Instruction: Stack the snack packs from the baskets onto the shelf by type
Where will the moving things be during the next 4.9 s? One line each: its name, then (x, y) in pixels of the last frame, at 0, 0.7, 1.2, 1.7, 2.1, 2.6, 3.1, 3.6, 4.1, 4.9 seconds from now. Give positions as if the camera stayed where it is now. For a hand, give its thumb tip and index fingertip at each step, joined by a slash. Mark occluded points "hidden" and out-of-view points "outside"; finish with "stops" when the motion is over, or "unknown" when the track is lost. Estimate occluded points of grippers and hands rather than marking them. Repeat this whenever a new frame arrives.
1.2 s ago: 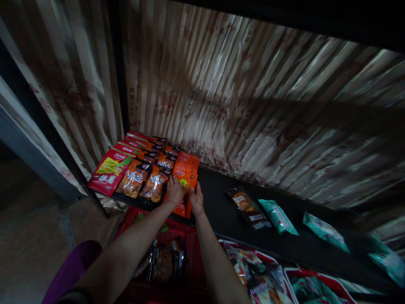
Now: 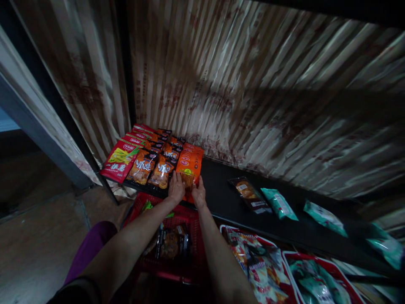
left hand: (182, 183)/(178, 174) (182, 183)/(178, 173) (182, 184)/(178, 174) (182, 184)/(180, 174) (181, 184)/(180, 173) (190, 172)/(187, 164) (190, 169)/(186, 162) (190, 166)/(187, 159) (191, 166)/(187, 159) (193, 182)/(193, 173)
right hand: (194, 183)/(200, 177) (197, 181)/(202, 176) (197, 177)/(201, 173) (200, 174)/(203, 172) (206, 167)/(205, 166) (210, 164)/(207, 163) (209, 161)/(204, 161) unknown

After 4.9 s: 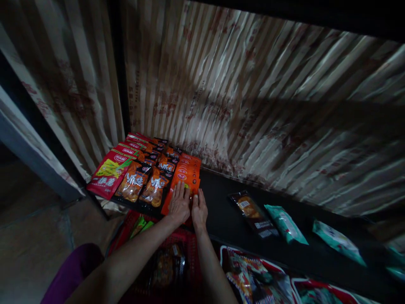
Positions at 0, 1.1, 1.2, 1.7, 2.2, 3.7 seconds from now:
left hand: (189, 199)/(189, 188) (176, 220)/(176, 204) (177, 219)/(176, 203) (176, 220)/(179, 203) (181, 210)/(181, 199) (180, 200)/(181, 187)
right hand: (196, 195)/(197, 189) (188, 210)/(190, 201) (188, 211)/(191, 201) (187, 205)/(189, 193) (185, 199)/(189, 189) (187, 195)/(189, 187)

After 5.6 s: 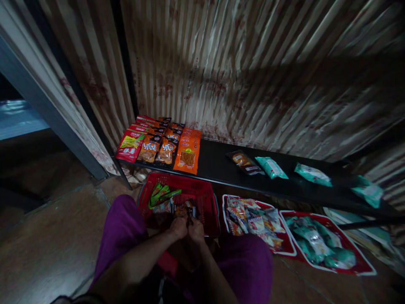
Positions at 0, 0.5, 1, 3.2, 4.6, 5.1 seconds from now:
right hand: (191, 222)/(186, 222) (192, 217)/(188, 219) (196, 209)/(191, 212) (211, 208)/(206, 206) unknown

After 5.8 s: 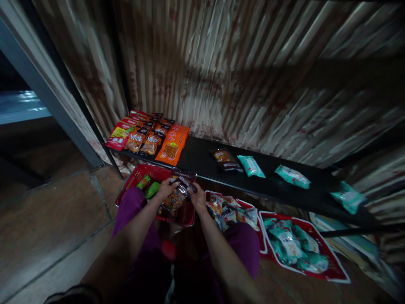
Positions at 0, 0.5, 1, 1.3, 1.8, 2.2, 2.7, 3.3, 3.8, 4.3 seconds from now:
dark brown potato slice pack: (177, 195) (180, 200) (183, 204) (187, 196) (193, 194) (195, 196) (199, 195) (204, 179) (200, 172) (198, 171)
left hand: (179, 183)/(177, 183) (178, 183)/(179, 186) (182, 186)/(181, 189) (181, 175)/(181, 179) (185, 174)/(184, 177) (187, 174)/(184, 177) (190, 173)/(188, 178) (191, 183)/(191, 186) (187, 177)/(188, 178) (184, 176)/(185, 177)
right hand: (189, 188)/(191, 183) (192, 192)/(194, 186) (194, 189)/(194, 188) (205, 184)/(205, 181) (211, 183)/(209, 182) (213, 182)/(212, 183) (217, 180)/(217, 182) (224, 176)/(222, 179) (210, 190)/(211, 187) (207, 190)/(208, 188)

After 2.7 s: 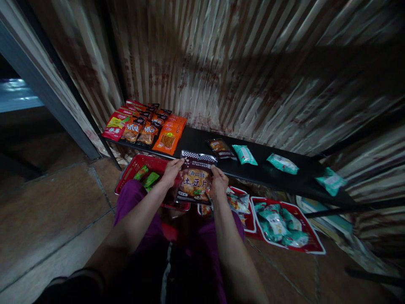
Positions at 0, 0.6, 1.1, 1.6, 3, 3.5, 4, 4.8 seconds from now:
dark brown potato slice pack: (195, 180) (200, 165) (196, 159) (195, 158) (207, 159) (204, 156) (204, 164) (195, 176)
left hand: (187, 159)/(185, 164) (188, 168)/(188, 172) (184, 164)/(184, 165) (181, 162)/(182, 164) (193, 172)/(192, 171) (189, 171)/(187, 169) (190, 164)/(189, 162) (190, 148)/(188, 148)
right hand: (212, 166)/(212, 168) (219, 162)/(217, 165) (206, 175)/(206, 173) (203, 175)/(203, 173) (221, 172)/(220, 172) (217, 173)/(218, 170) (217, 176)/(217, 172) (211, 183)/(211, 180)

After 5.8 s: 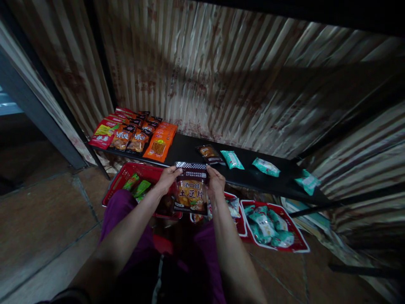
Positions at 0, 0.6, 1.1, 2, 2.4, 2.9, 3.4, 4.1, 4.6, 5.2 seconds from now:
dark brown potato slice pack: (190, 190) (196, 178) (192, 168) (190, 160) (185, 167) (185, 180) (190, 190) (182, 175) (185, 174) (189, 174)
left hand: (186, 169)/(184, 170) (183, 188)/(182, 189) (181, 179)/(179, 179) (190, 164)/(188, 158) (179, 161)/(179, 163) (176, 168)/(176, 174) (180, 178)/(180, 184) (173, 163)/(173, 170) unknown
right hand: (207, 166)/(207, 167) (215, 162)/(216, 164) (211, 170)/(207, 170) (197, 186)/(195, 176) (184, 195)/(179, 184) (205, 182)/(207, 176) (207, 172)/(208, 174) (195, 190)/(196, 187) (197, 190)/(201, 188) (201, 190)/(205, 181)

